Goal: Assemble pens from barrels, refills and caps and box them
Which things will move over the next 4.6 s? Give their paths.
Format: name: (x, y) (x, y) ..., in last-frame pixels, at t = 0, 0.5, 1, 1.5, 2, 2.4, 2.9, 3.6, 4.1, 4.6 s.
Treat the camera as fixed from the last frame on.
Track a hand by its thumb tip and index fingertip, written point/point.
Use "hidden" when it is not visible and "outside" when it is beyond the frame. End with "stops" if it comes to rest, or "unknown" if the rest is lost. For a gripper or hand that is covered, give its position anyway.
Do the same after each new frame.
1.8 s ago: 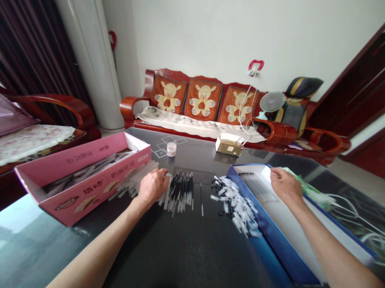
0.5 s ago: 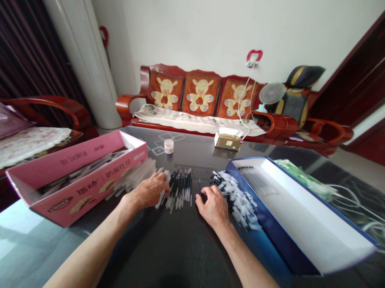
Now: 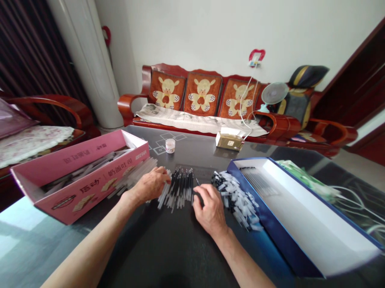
black ink refill: (199, 186) hidden hidden hidden (202, 187) (198, 186) (202, 184) (200, 178) (199, 182) hidden
translucent pen barrel: hidden hidden hidden hidden (169, 174) (177, 174) (180, 173) (180, 179) (176, 185) (180, 185)
left hand: (162, 182)/(169, 184) (159, 176)/(166, 177) (164, 190)/(169, 187) (162, 187)/(165, 187) (168, 172)/(172, 166) (172, 174)/(172, 169) (175, 180)/(182, 170) (181, 185)/(189, 174) (189, 187)/(186, 187) (187, 187)/(191, 179)
right hand: (196, 197)/(192, 191) (184, 192)/(176, 189) (201, 186)/(195, 182) (201, 186)/(195, 184) (211, 182)/(205, 178) (202, 189)/(203, 193) (206, 178)/(204, 172) (211, 175)/(209, 174) (194, 184)/(189, 182) (205, 176)/(206, 176)

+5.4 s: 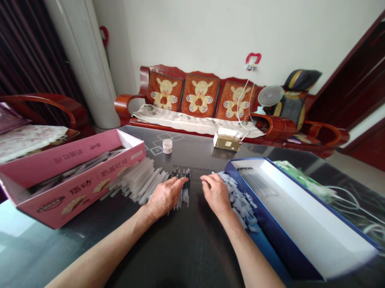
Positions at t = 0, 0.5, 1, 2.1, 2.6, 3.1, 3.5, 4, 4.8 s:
translucent pen barrel: (177, 184) (175, 185) (173, 184) (173, 186) (170, 185) (170, 185) (169, 185) (169, 184) (180, 169)
small black pen end plug: hidden hidden (201, 173) (187, 184) (187, 184) (187, 184) (187, 185) (186, 184) hidden
left hand: (180, 186)/(187, 180) (180, 187)/(187, 180) (182, 187)/(186, 181) (184, 187)/(185, 188) (183, 187)/(184, 189) (183, 188)/(183, 189) (183, 188)/(183, 189) (183, 188)/(183, 190) (178, 175)/(180, 174)
right hand: (205, 181)/(199, 179) (210, 179)/(213, 182) (201, 176)/(199, 175) (188, 186)/(186, 181) (190, 182)/(187, 187) (189, 182)/(187, 190) (189, 183)/(188, 190) (188, 183)/(186, 191) (194, 180)/(189, 185)

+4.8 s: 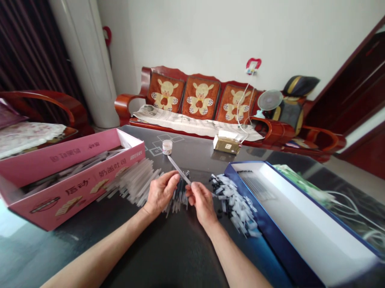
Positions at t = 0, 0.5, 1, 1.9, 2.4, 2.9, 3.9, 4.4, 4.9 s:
translucent pen barrel: (180, 171) (173, 176) (179, 182) (181, 190) (181, 191) (181, 191) (247, 161) (275, 179) (263, 185)
translucent pen cap: hidden hidden (206, 188) (192, 185) (190, 188) (189, 188) (271, 160) hidden hidden
left hand: (178, 177)/(180, 176) (178, 176)/(179, 167) (183, 181)/(185, 187) (186, 192)/(185, 200) (185, 191)/(182, 201) (183, 193)/(181, 198) (180, 188)/(185, 174) (177, 186)/(183, 177) (154, 165)/(157, 161)
right hand: (194, 183)/(188, 187) (191, 188)/(188, 189) (206, 189)/(202, 186) (195, 183)/(195, 178) (194, 184)/(193, 183) (193, 184)/(193, 184) (257, 160)/(260, 160) (275, 180)/(278, 181) (271, 182)/(268, 185)

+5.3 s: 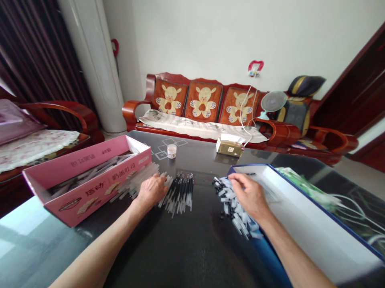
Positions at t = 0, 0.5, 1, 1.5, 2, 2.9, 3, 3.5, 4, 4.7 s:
black ink refill: hidden (195, 195) (198, 192) (208, 191) (205, 188) (203, 185) (201, 186) (204, 190) hidden hidden
translucent pen barrel: hidden (165, 181) (169, 180) (182, 185) (188, 185) (182, 186) (182, 187) (178, 192) (181, 192) (183, 191)
left hand: (166, 185)/(165, 182) (164, 187)/(167, 187) (169, 178)/(175, 177) (182, 183)/(182, 178) (180, 191)/(189, 180) (186, 190)/(191, 182) (186, 191)/(192, 182) (191, 196)/(192, 193) (189, 195)/(193, 189) (185, 196)/(195, 188)
right hand: (235, 179)/(230, 178) (200, 199)/(195, 196) (199, 205)/(198, 210) (209, 200)/(204, 195) (212, 196)/(207, 194) (214, 184)/(211, 183) (212, 185)/(209, 184) (199, 191)/(194, 187) (207, 186)/(207, 186) (218, 192)/(213, 183)

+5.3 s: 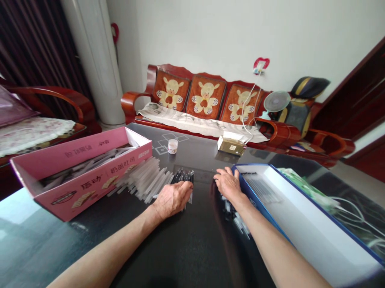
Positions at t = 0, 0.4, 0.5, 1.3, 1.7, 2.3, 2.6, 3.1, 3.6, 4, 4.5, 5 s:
translucent pen barrel: (180, 188) (179, 188) (180, 188) (180, 190) (179, 190) (177, 191) (177, 191) (177, 192) (176, 191) (187, 173) (178, 177) (188, 182)
small black pen end plug: hidden (208, 181) (201, 187) (195, 190) (194, 190) (194, 192) (195, 191) (195, 193) (195, 193) hidden hidden hidden
left hand: (190, 190)/(191, 189) (190, 192)/(191, 188) (191, 193)/(192, 190) (192, 194)/(192, 195) (192, 195)/(192, 196) (190, 194)/(191, 196) (190, 194)/(192, 195) (191, 194)/(192, 196) (192, 194)/(193, 194) (188, 178)/(189, 183) (182, 169)/(183, 178) (195, 184)/(195, 175)
right hand: (217, 180)/(214, 181) (209, 182)/(207, 182) (203, 187)/(203, 187) (198, 191)/(196, 188) (196, 193)/(194, 191) (196, 190)/(194, 192) (198, 190)/(195, 191) (197, 191)/(195, 194) (196, 190)/(194, 196) (203, 187)/(196, 190) (206, 188)/(202, 191) (226, 197)/(224, 199)

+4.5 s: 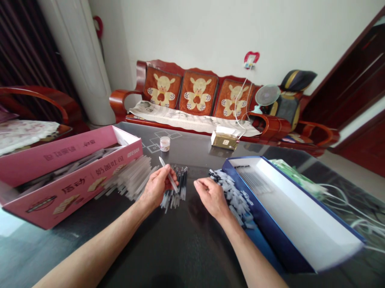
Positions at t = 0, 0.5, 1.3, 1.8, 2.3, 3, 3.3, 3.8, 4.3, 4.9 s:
translucent pen barrel: (168, 174) (180, 179) (181, 189) (179, 190) (179, 190) (202, 178) (269, 166) (267, 180) hidden hidden
translucent pen cap: hidden (217, 187) (197, 183) (192, 185) (191, 187) (216, 180) hidden hidden hidden hidden
left hand: (172, 166)/(174, 174) (187, 180)/(187, 171) (190, 191)/(194, 183) (189, 191)/(187, 201) (187, 192)/(185, 198) (184, 189)/(192, 176) (180, 186)/(188, 174) (166, 171)/(169, 165) (157, 170)/(160, 168) (162, 182)/(160, 182)
right hand: (198, 183)/(195, 187) (220, 191)/(217, 193) (201, 181)/(201, 176) (196, 185)/(196, 181) (194, 185)/(194, 183) (214, 180)/(210, 179) (276, 175)/(272, 174) (274, 180)/(271, 185) (225, 174)/(218, 171) (191, 192)/(186, 189)

